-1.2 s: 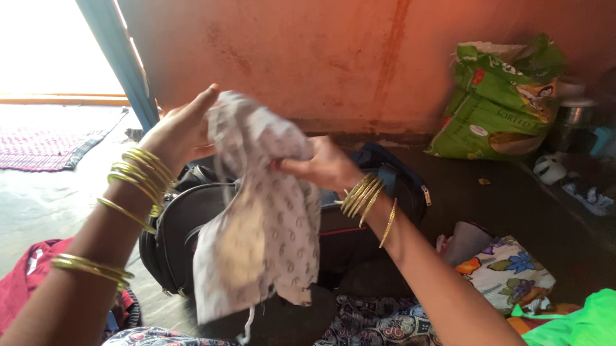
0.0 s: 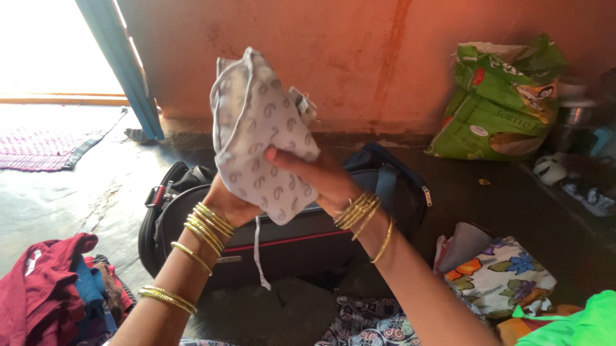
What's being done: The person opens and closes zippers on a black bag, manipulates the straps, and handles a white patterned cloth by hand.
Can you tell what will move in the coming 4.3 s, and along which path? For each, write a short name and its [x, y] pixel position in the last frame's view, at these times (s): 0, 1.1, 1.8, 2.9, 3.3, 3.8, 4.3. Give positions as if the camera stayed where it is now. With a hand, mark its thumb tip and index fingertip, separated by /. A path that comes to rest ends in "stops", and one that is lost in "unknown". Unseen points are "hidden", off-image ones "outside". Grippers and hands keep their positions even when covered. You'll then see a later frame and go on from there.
white paisley-patterned cloth: [264, 139] [309, 93] [290, 167] [298, 149] [304, 145] [301, 153] [304, 158]
left hand: [255, 164]/[274, 143] [270, 159]/[303, 174] [242, 146]/[256, 141] [268, 150]/[284, 157] [263, 140]/[300, 149] [270, 148]/[284, 146] [271, 157]/[291, 154]
right hand: [276, 156]/[270, 140] [320, 94]/[311, 85] [304, 181]/[296, 164] [307, 156]/[306, 142] [307, 154]/[310, 144] [317, 138]/[309, 136] [319, 153]/[310, 147]

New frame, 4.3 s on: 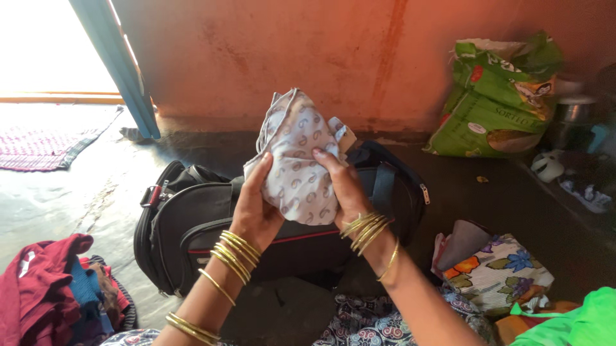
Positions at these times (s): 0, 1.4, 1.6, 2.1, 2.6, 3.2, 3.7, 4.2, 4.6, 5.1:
white paisley-patterned cloth: [299, 159] [407, 193] [434, 197] [461, 232] [487, 242] [487, 246] [496, 258] stops
black duffel bag with red stripe: [284, 233] [284, 233] [284, 233] [284, 233] [284, 233] [284, 233] [316, 206] [271, 180] [262, 148] [262, 152]
left hand: [266, 157]/[286, 154] [393, 180]/[388, 178] [414, 182]/[407, 183] [449, 225]/[424, 216] [469, 246]/[448, 222] [470, 251]/[483, 226] [277, 215]/[270, 170] [256, 193]/[263, 144] [245, 167]/[251, 124] [253, 176]/[250, 139]
right hand: [314, 153]/[306, 147] [420, 182]/[423, 170] [447, 183]/[455, 166] [479, 224]/[513, 201] [482, 246]/[501, 233] [481, 247]/[503, 231] [380, 178]/[404, 157] [377, 165]/[399, 165] [360, 142]/[377, 122] [279, 160]/[285, 141]

